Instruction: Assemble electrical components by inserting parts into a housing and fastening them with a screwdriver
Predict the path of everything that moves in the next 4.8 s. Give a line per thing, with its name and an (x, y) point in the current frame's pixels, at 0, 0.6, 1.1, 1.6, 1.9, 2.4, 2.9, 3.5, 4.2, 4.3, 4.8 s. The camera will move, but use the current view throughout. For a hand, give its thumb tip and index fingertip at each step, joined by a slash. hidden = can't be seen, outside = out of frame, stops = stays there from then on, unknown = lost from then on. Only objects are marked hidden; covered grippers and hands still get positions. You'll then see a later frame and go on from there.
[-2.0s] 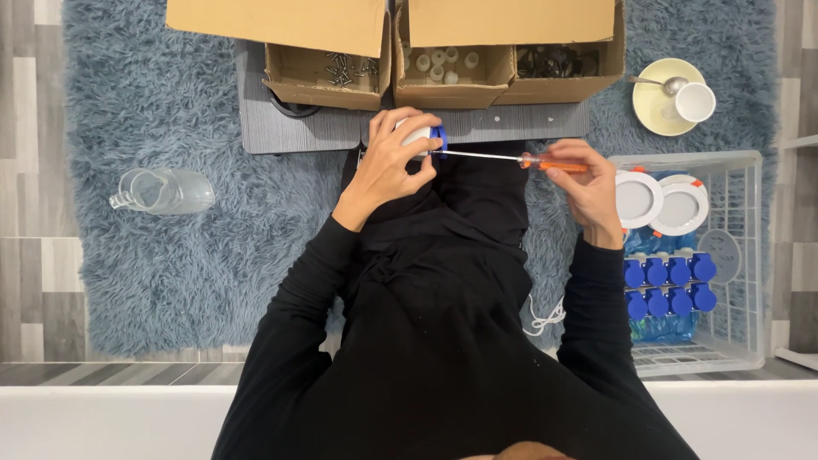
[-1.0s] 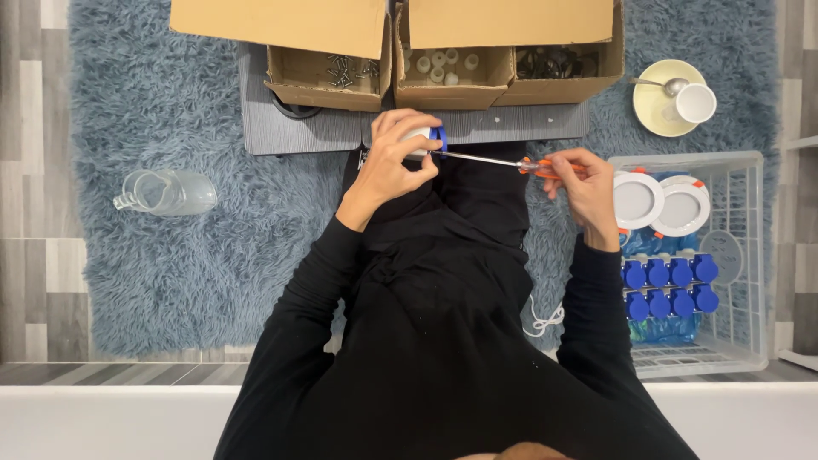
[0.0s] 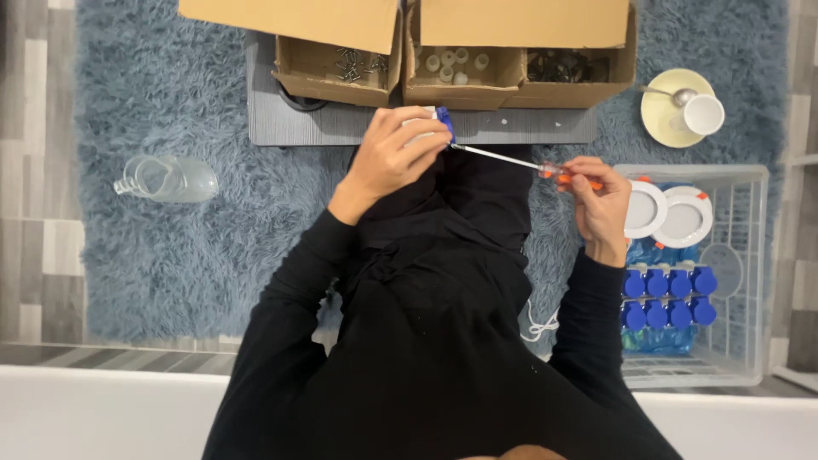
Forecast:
orange-handled screwdriver: (534, 166) (487, 200) (456, 207) (444, 211) (444, 210) (432, 232) (435, 232) (436, 234) (445, 234) stops
white plastic socket housing: (419, 128) (421, 128) (421, 128) (421, 128) (421, 128) (421, 128) (427, 124) (439, 119) (433, 126) stops
blue lidded socket insert with black back: (444, 124) (447, 125) (447, 125) (447, 125) (447, 125) (447, 125) (441, 140) (426, 131) (452, 196) (453, 197) (447, 192)
left hand: (444, 140)/(450, 137) (369, 199)/(352, 192) (362, 282)/(369, 288) (383, 260)/(386, 265) (406, 238)/(402, 242) (419, 159)/(417, 148) (429, 161)/(449, 130) (437, 148)/(452, 129) (473, 223)/(470, 196) (476, 223)/(469, 195) (476, 215)/(455, 187)
right hand: (577, 172)/(574, 167) (525, 202)/(519, 195) (496, 204)/(489, 200) (481, 206)/(474, 200) (480, 207)/(473, 201) (458, 240)/(459, 230) (461, 245)/(455, 228) (463, 247)/(454, 229) (478, 190)/(472, 179) (478, 184)/(470, 177) (492, 172)/(487, 172)

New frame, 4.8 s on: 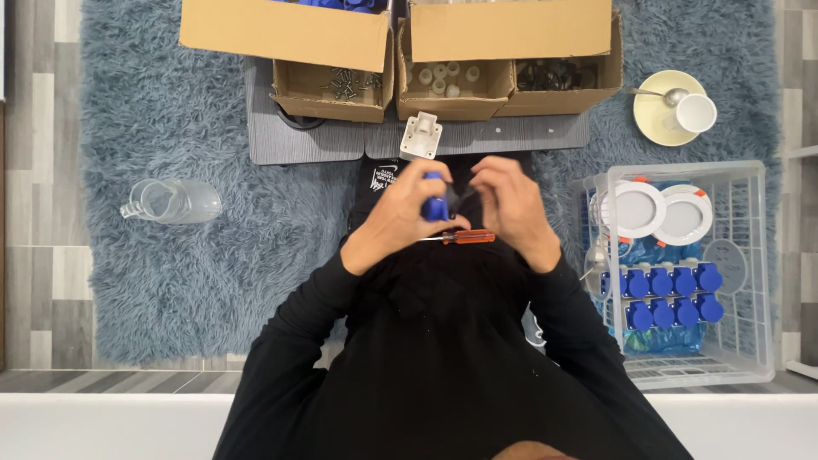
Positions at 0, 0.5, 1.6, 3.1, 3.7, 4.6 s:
orange-handled screwdriver: (440, 238) (440, 238) (446, 232) (500, 201) stops
blue lidded socket insert with black back: (437, 199) (396, 185) (397, 178) (409, 176) (408, 167) (403, 166)
thin black gasket: (467, 202) (579, 80) hidden hidden hidden hidden
left hand: (467, 221)/(444, 194) (422, 211)/(385, 171) (368, 155)/(394, 162) (427, 189)/(426, 162) (430, 160)/(427, 154) (431, 151)/(423, 154)
right hand: (479, 178)/(475, 178) (602, 80)/(601, 74) (465, 242)/(464, 229) (531, 225)/(533, 202) (522, 213)/(525, 197) (517, 215)/(523, 199)

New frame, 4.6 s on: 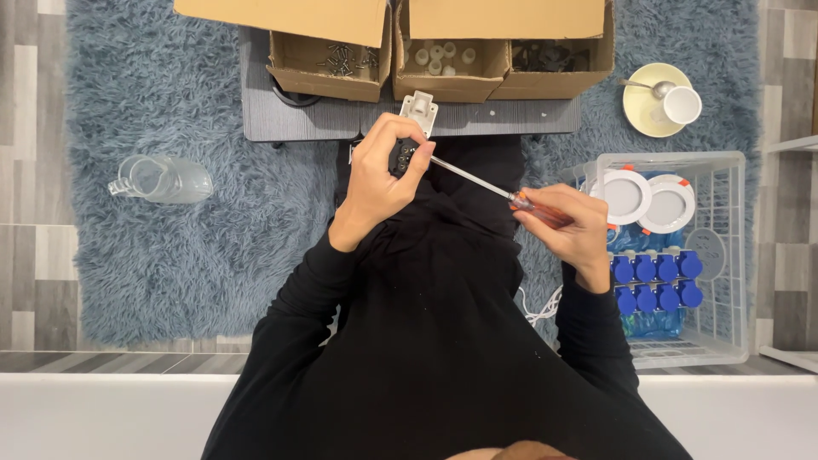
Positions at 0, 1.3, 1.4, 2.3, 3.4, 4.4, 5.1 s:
orange-handled screwdriver: (501, 192) (477, 201) (475, 196) (471, 200) (466, 207) (468, 200) (460, 209)
blue lidded socket insert with black back: (403, 156) (393, 151) (391, 150) (388, 147) (394, 149) (395, 139) (397, 140)
left hand: (433, 141)/(424, 144) (420, 130)/(410, 148) (417, 129)/(408, 146) (412, 123)/(408, 139) (423, 136)/(408, 145) (424, 122)/(408, 137) (425, 123)/(409, 139)
right hand: (516, 209)/(522, 193) (488, 223)/(490, 205) (488, 214)/(491, 194) (484, 223)/(485, 206) (484, 226)/(471, 216) (480, 223)/(479, 205) (471, 229)/(466, 215)

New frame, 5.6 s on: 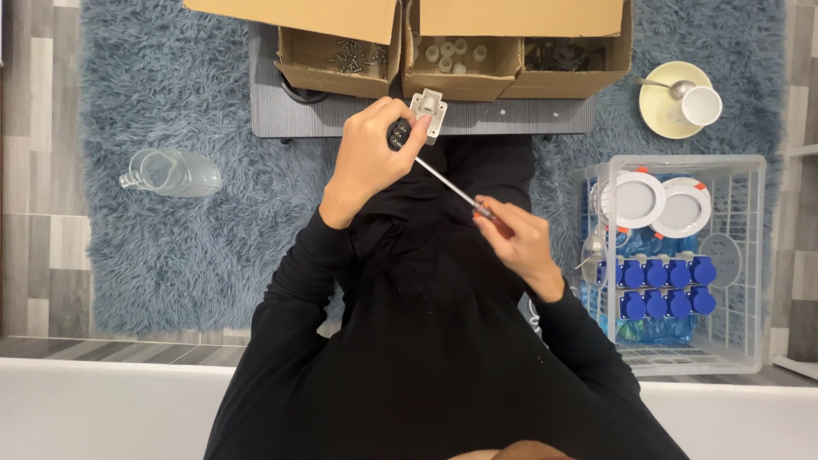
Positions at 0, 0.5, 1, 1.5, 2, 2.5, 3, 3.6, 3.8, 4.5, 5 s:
orange-handled screwdriver: (467, 198) (466, 198) (463, 204) (452, 212) (451, 201) stops
blue lidded socket insert with black back: (399, 134) (400, 135) (398, 136) (366, 125) (405, 150) (449, 186) (452, 206) (450, 211) (450, 214) (461, 195) (465, 186)
left hand: (428, 120)/(408, 133) (427, 121)/(408, 135) (428, 122)/(406, 137) (396, 114)/(383, 112) (437, 170)/(427, 136) (450, 165)/(473, 167) (441, 172)/(465, 186) (439, 178)/(453, 206) (440, 179)/(451, 209) (450, 189)/(471, 170) (476, 209)/(475, 164)
right hand: (474, 220)/(479, 199) (472, 219)/(476, 201) (476, 222)/(468, 211) (465, 229)/(460, 213) (463, 209)/(464, 194) (431, 199)/(456, 158) (432, 225)/(456, 171) (506, 213)/(463, 203) (501, 225)/(463, 205) (445, 207)/(476, 174) (488, 197)/(485, 158)

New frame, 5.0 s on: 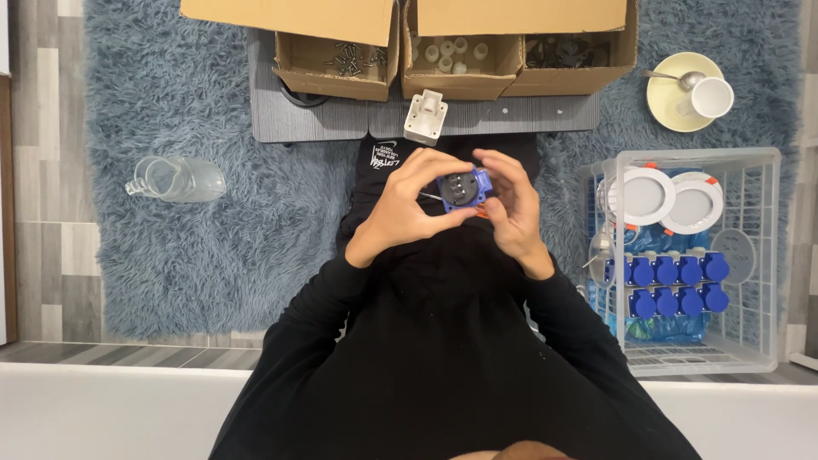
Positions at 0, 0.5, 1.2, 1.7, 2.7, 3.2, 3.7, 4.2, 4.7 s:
white plastic socket housing: (426, 116) (426, 116) (426, 116) (426, 116) (426, 116) (426, 116) (426, 116) (425, 126) (436, 134)
tiny white plastic plug: (505, 110) (505, 110) (505, 110) (505, 110) (505, 110) (505, 110) (505, 110) (484, 140) (438, 123)
left hand: (475, 211)/(472, 165) (457, 207)/(460, 162) (467, 215)/(467, 163) (463, 199)/(465, 158) (457, 192)/(452, 176) (389, 86)/(368, 53) (396, 129)/(385, 101) (436, 156)/(414, 104) (454, 157)/(432, 106)
right hand: (487, 198)/(484, 159) (464, 203)/(474, 174) (470, 204)/(477, 167) (464, 202)/(472, 166) (443, 208)/(474, 164) (467, 186)/(492, 146) (492, 143)/(504, 120) (490, 145)/(490, 142) (450, 129)/(447, 123)

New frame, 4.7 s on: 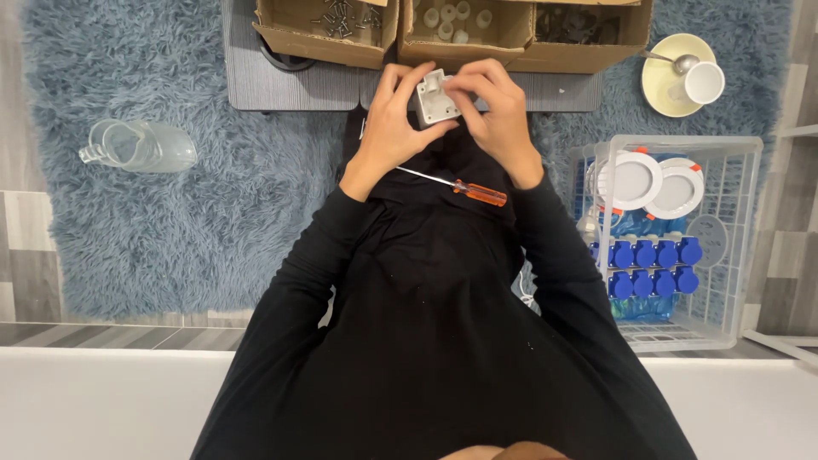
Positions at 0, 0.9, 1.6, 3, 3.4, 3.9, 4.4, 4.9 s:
tiny white plastic plug: (444, 86) hidden hidden hidden hidden hidden (450, 87) (480, 100)
right hand: (452, 94)/(449, 87) (435, 97)/(429, 92) (435, 95)/(431, 89) (433, 96)/(429, 91) (434, 97)/(430, 90) (433, 100)/(429, 94) (450, 102)/(448, 91) (479, 105)/(481, 95)

